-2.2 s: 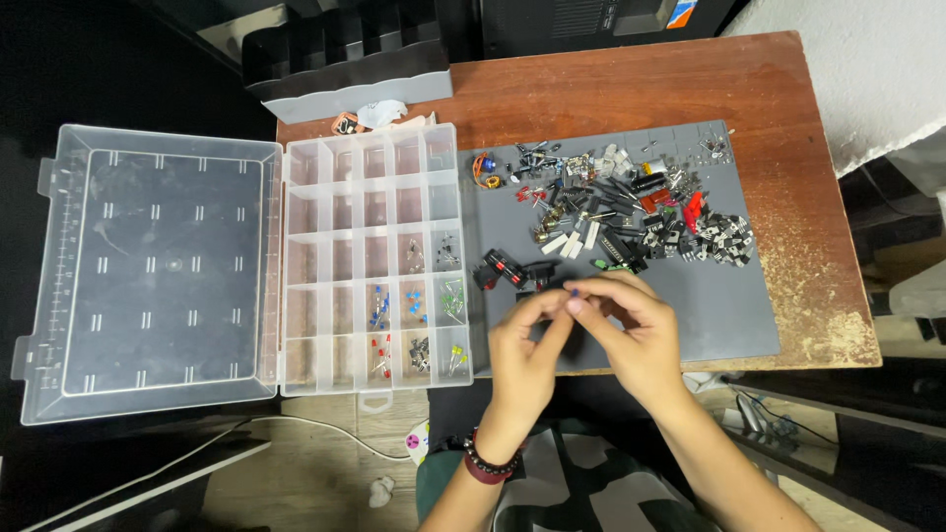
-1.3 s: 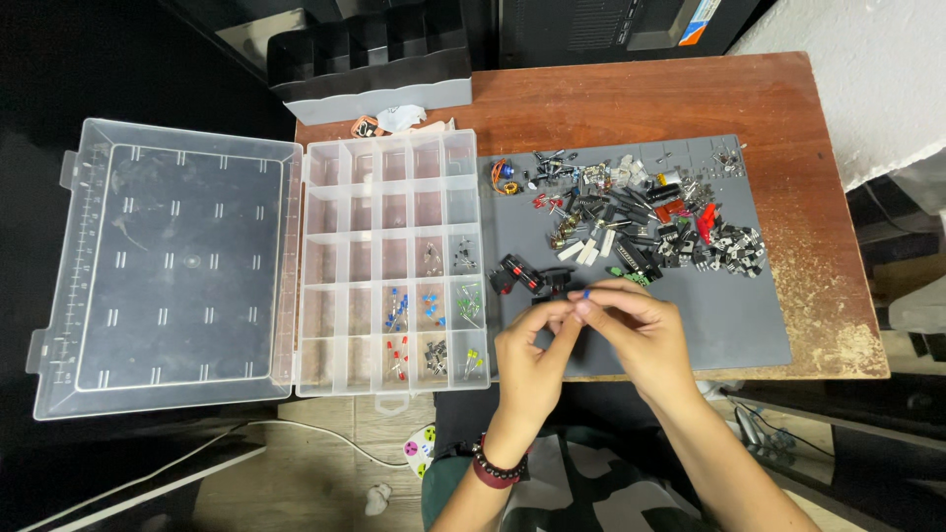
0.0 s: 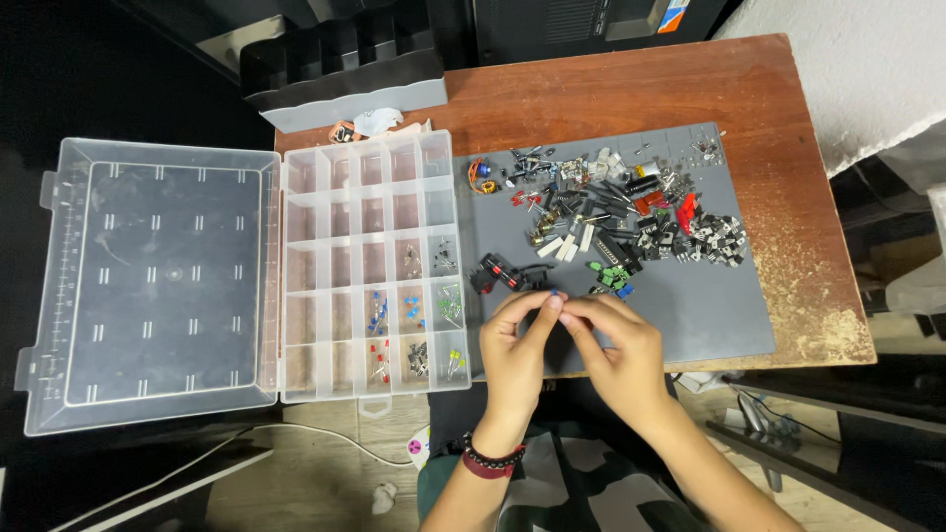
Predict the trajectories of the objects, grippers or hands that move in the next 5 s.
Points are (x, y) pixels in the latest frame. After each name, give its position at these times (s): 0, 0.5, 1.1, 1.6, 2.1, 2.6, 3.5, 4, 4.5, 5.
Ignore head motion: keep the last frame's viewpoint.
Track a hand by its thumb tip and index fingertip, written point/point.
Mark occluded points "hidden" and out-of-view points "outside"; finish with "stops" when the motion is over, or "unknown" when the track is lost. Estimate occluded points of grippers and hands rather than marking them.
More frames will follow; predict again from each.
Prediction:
blue LED: (554, 294) (533, 280) hidden hidden hidden (540, 301) (542, 299) hidden hidden hidden
left hand: (562, 297)/(562, 292) (541, 289)/(545, 279) (547, 302)/(552, 290) (538, 307)/(542, 299) (540, 313)/(543, 307) (539, 316)/(540, 309) (546, 313)/(547, 304) (543, 310)/(549, 307) (547, 303)/(549, 298) (555, 308)/(549, 300)
right hand: (564, 313)/(555, 313) (577, 295)/(572, 290) (547, 301)/(542, 283) (544, 297)/(541, 288) (548, 298)/(542, 297) (538, 307)/(540, 297) (546, 296)/(543, 291) (543, 304)/(542, 292) (553, 297)/(554, 291) (555, 300)/(549, 295)

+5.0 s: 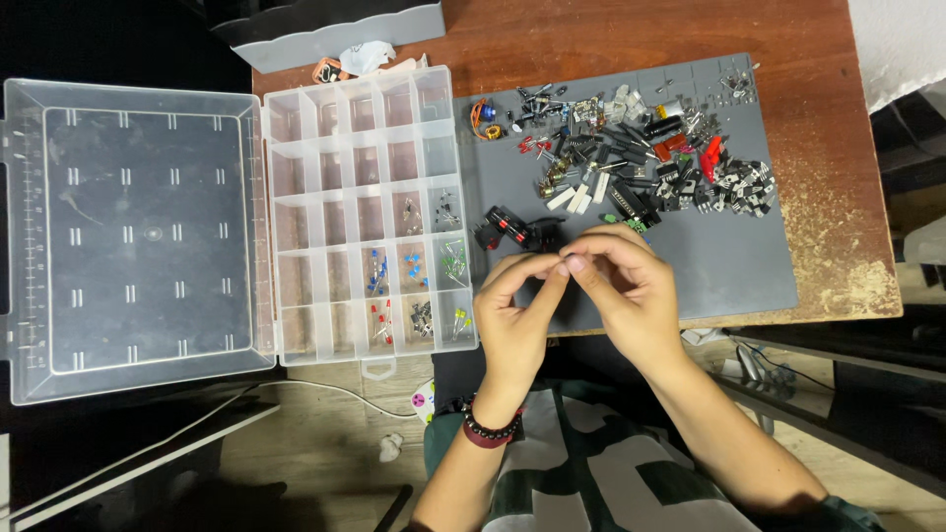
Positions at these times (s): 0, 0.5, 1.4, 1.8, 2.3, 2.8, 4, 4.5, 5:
blue LED: hidden hidden (565, 251) (476, 256) (376, 261) (379, 261) hidden hidden hidden
left hand: (570, 265)/(564, 256) (569, 268)/(572, 262) (569, 267)/(564, 257) (549, 273)/(548, 263) (385, 267)/(383, 264) (382, 268)/(382, 273) (551, 243)/(527, 201) (597, 267)/(599, 260) (598, 264)/(599, 261)
right hand: (569, 255)/(563, 250) (579, 253)/(571, 251) (563, 260)/(561, 245) (548, 258)/(546, 252) (551, 223)/(555, 215) (568, 166)/(568, 158) (578, 227)/(575, 219) (604, 268)/(601, 266) (605, 270)/(602, 262)

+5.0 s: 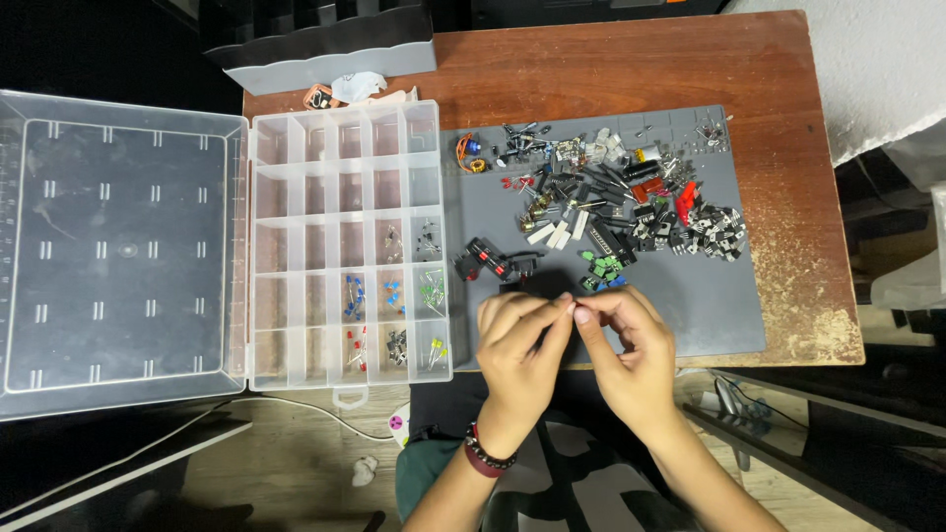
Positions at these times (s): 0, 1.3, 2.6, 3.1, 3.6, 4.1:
red LED: (571, 301) (566, 310) (576, 315) (590, 299) (568, 303) (569, 305)
right hand: (579, 308)/(576, 300) (573, 315)/(569, 308) (584, 317)/(578, 318) (579, 319)/(580, 305) (568, 315)/(561, 312) (572, 318)/(562, 321)

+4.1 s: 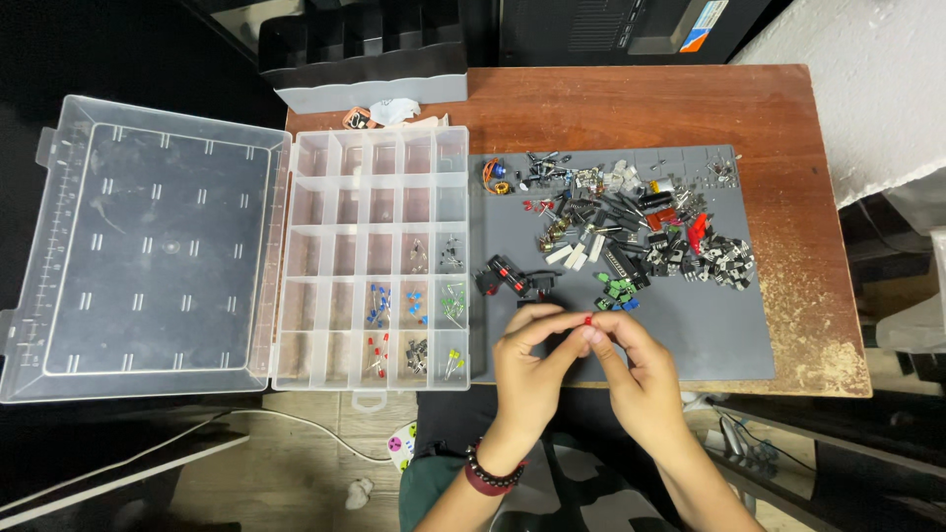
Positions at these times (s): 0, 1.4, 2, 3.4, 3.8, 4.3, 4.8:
red LED: (588, 321) (583, 301) (561, 295) (592, 318) (591, 322) (595, 311) (588, 310)
left hand: (585, 328)/(587, 315) (598, 305)/(596, 294) (568, 298)/(574, 290) (593, 329)/(587, 317) (592, 327)/(587, 319) (588, 327)/(592, 318) (580, 321)/(582, 311)
right hand: (591, 333)/(580, 336) (601, 314)/(590, 310) (612, 308)/(609, 306) (594, 307)/(587, 306) (594, 308)/(585, 313) (604, 303)/(589, 304) (583, 316)/(581, 309)

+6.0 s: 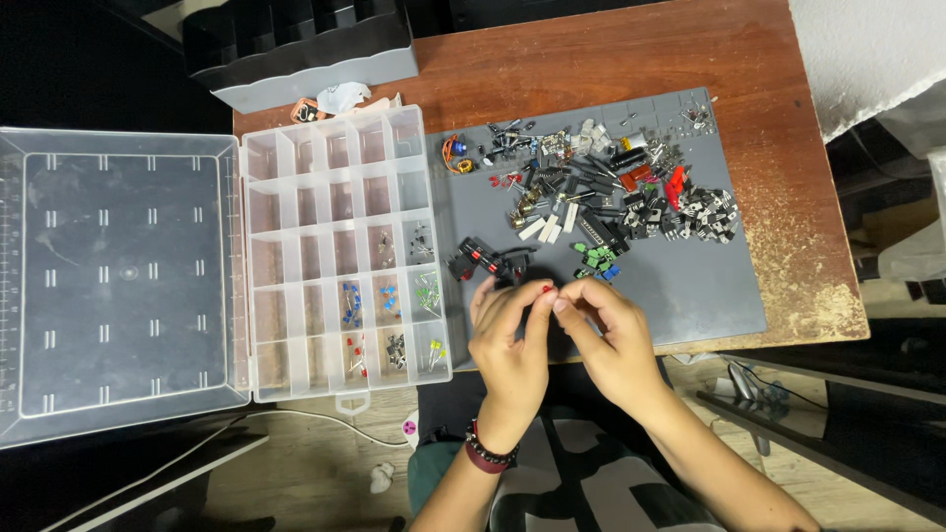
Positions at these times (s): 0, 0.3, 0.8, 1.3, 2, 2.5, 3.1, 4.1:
red LED: (547, 290) (523, 280) hidden hidden hidden hidden hidden (537, 255)
left hand: (554, 290)/(550, 284) (527, 284)/(534, 276) (556, 297)/(555, 285) (560, 299)/(558, 294) (571, 315)/(568, 307) (575, 312)/(574, 301) (560, 294)/(560, 290) (536, 269)/(536, 259)
right hand: (557, 301)/(555, 312) (570, 305)/(563, 318) (561, 294)/(557, 282) (566, 288)/(557, 286) (575, 297)/(568, 298) (580, 293)/(572, 290) (556, 286)/(557, 273) (549, 258)/(530, 243)

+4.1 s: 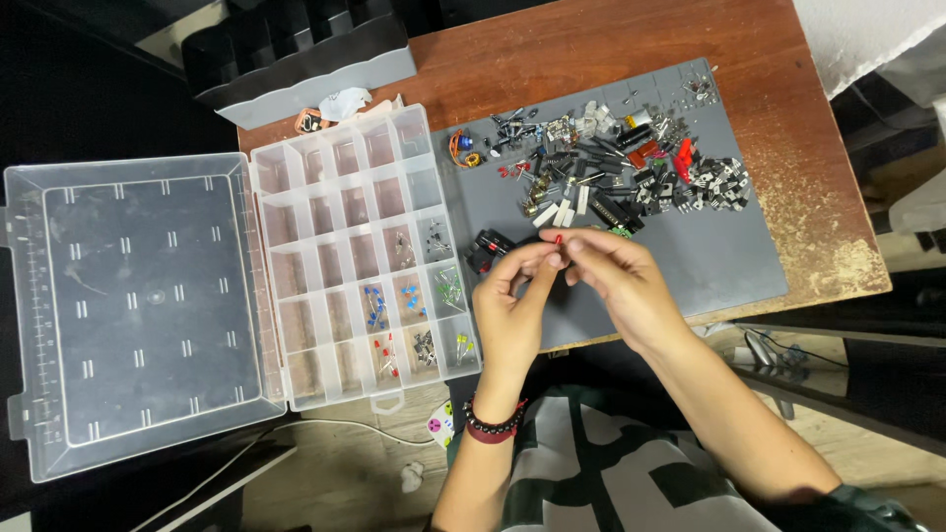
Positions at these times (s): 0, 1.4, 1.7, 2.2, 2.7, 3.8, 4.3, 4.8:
red LED: (559, 241) (553, 248) (545, 254) (529, 258) (535, 256) (505, 250) (545, 269) hidden
left hand: (560, 255)/(558, 245) (543, 255)/(550, 231) (552, 261)/(547, 243) (533, 258)/(538, 255) (548, 264)/(547, 251) (517, 259)/(520, 245) (552, 272)/(555, 263) (548, 268)/(554, 265)
right hand: (570, 243)/(550, 230) (547, 257)/(543, 252) (552, 260)/(542, 255) (548, 266)/(530, 264) (544, 265)/(547, 280) (564, 248)/(555, 253) (548, 265)/(538, 257) (559, 261)/(553, 261)

